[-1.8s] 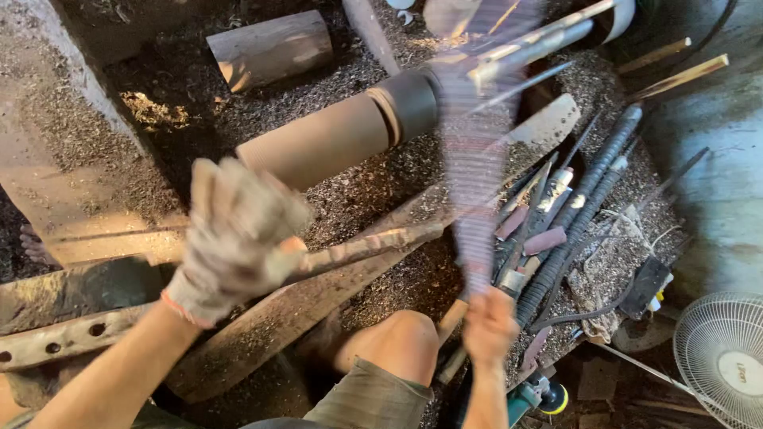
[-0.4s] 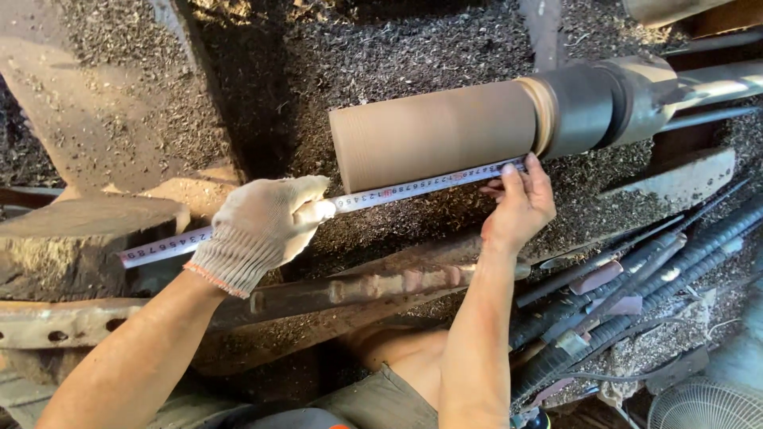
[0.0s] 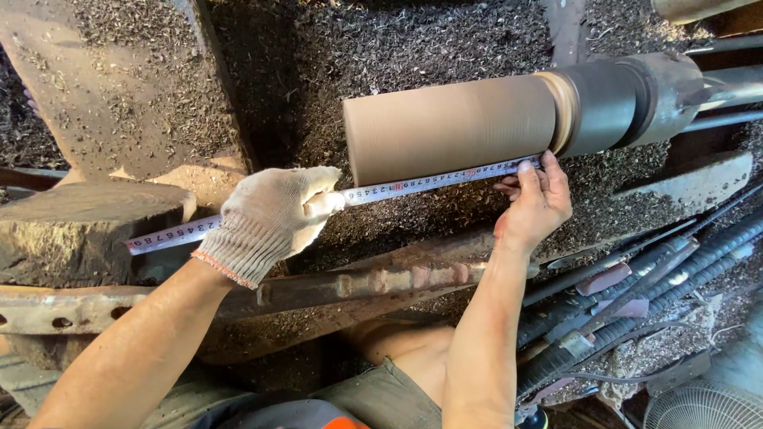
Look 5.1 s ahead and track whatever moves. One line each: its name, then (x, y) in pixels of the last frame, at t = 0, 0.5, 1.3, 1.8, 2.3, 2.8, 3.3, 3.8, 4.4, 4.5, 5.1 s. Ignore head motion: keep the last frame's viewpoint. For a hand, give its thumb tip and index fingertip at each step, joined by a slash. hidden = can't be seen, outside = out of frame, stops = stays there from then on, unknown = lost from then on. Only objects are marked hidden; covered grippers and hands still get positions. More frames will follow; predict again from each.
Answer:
measuring tape strip ruler: (342, 199) (352, 263) (611, 402) (631, 375) stops
long turning chisel with black wrapped handle: (572, 348) (572, 348) (572, 348) (580, 333) (569, 359) outside outside outside outside outside outside
left hand: (341, 198)/(319, 205) (331, 253)/(323, 250) (328, 372)/(329, 356) (333, 355)/(339, 338) (302, 348)/(346, 309) (303, 325)/(335, 262) (428, 238)/(417, 132) (400, 298)/(447, 290) (382, 317)/(394, 283) (384, 327)/(397, 288) (390, 329)/(397, 287)
right hand: (525, 164)/(544, 149) (562, 261)/(605, 241) (572, 399)/(597, 411) (476, 394)/(500, 391) (471, 418)/(488, 412) outside unknown

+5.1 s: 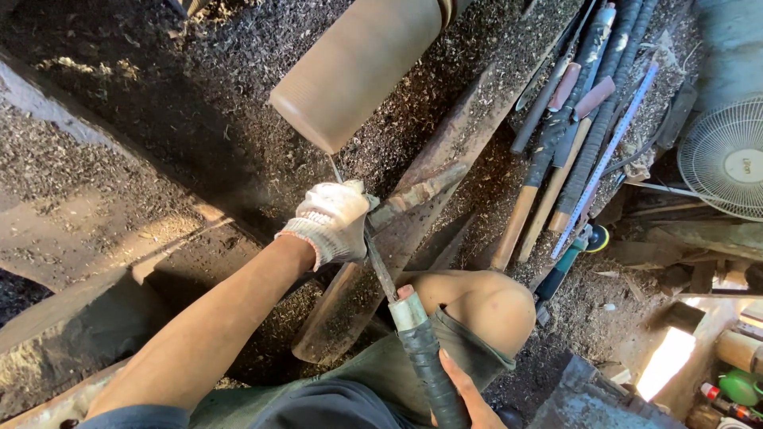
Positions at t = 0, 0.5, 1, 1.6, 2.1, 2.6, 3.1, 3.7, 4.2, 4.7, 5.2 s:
left hand: (351, 247)/(340, 215) (357, 247)/(352, 217) (357, 246)/(351, 211) (356, 249)/(352, 212) (356, 249)/(344, 213) (357, 247)/(351, 215) (355, 247)/(350, 211) (345, 233)/(356, 205) (344, 240)/(344, 207) (350, 242)/(351, 212) (345, 239)/(352, 212)
right hand: (437, 412)/(441, 360) (435, 415)/(440, 363) (439, 418)/(436, 369) (443, 422)/(439, 374) outside/(437, 374) outside/(437, 368) (444, 422)/(440, 364) (444, 428)/(436, 380) outside/(430, 375) (434, 424)/(430, 367) (433, 414)/(429, 360)

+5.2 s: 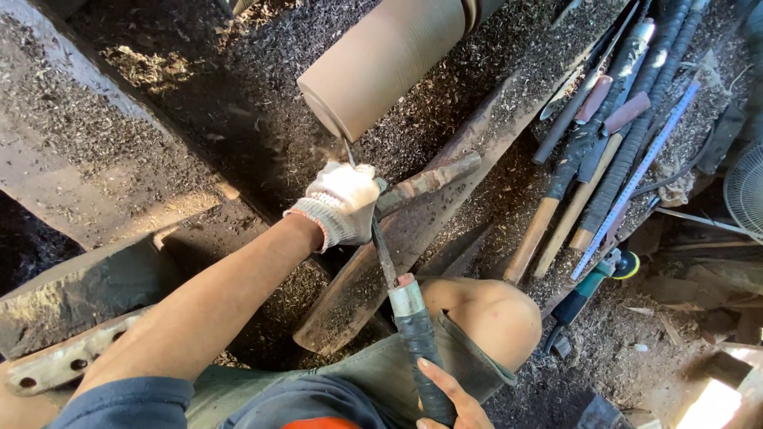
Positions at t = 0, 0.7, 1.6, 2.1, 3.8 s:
long turning chisel with black wrapped handle: (409, 311) (406, 305) (403, 303) (404, 296) (428, 313)
left hand: (349, 222)/(360, 199) (350, 228)/(344, 208) (350, 226)/(342, 205) (347, 229)/(340, 204) (379, 175)/(365, 175)
right hand: (420, 424)/(423, 368) (418, 425)/(419, 364) (414, 411)/(417, 358) (419, 408)/(419, 350) (436, 333)/(424, 295)

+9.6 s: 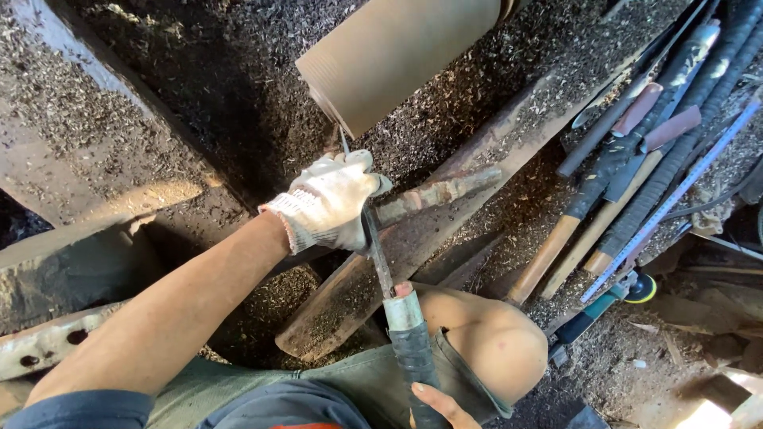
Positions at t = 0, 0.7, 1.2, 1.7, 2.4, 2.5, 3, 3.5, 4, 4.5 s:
long turning chisel with black wrapped handle: (405, 323) (403, 318) (404, 318) (409, 316) (401, 315) (401, 313) (401, 317) (399, 314) stops
left hand: (351, 226)/(373, 193) (351, 246)/(374, 192) (348, 231)/(364, 192) (369, 185)/(357, 182) (347, 207)/(350, 191) (343, 211)/(351, 194) (345, 204)/(343, 185) (357, 179)/(349, 179) (351, 194)/(344, 197) (363, 180)/(345, 182)

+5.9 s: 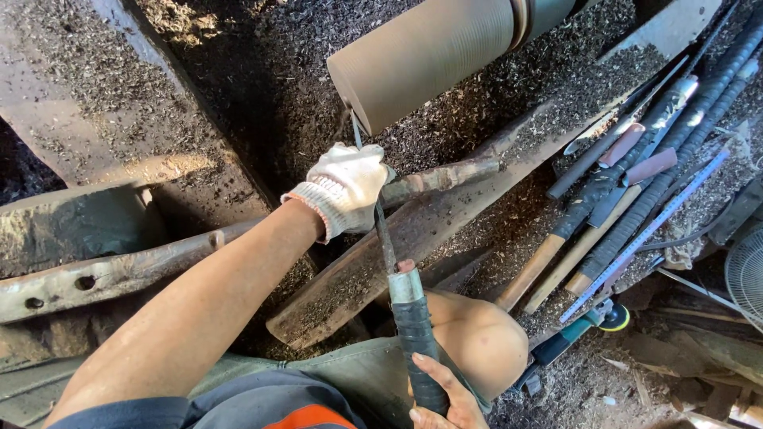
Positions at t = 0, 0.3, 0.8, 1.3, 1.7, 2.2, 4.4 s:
measuring tape strip ruler: (645, 235) (645, 235) (645, 235) (645, 235) (645, 235) (645, 235) (592, 264)
long turning chisel with black wrapped handle: (408, 298) (408, 294) (409, 295) (404, 290) (404, 286) (398, 284) (570, 192)
left hand: (351, 208)/(365, 189) (358, 193)/(361, 183) (351, 206)/(360, 184) (359, 194)/(365, 181) (346, 207)/(358, 186) (369, 181)/(386, 173) unknown
right hand: (415, 414)/(418, 362) (420, 414)/(421, 357) (415, 412)/(419, 357) (412, 401)/(415, 349) (415, 397)/(417, 344) (405, 389)/(407, 335) (551, 313)/(565, 313)

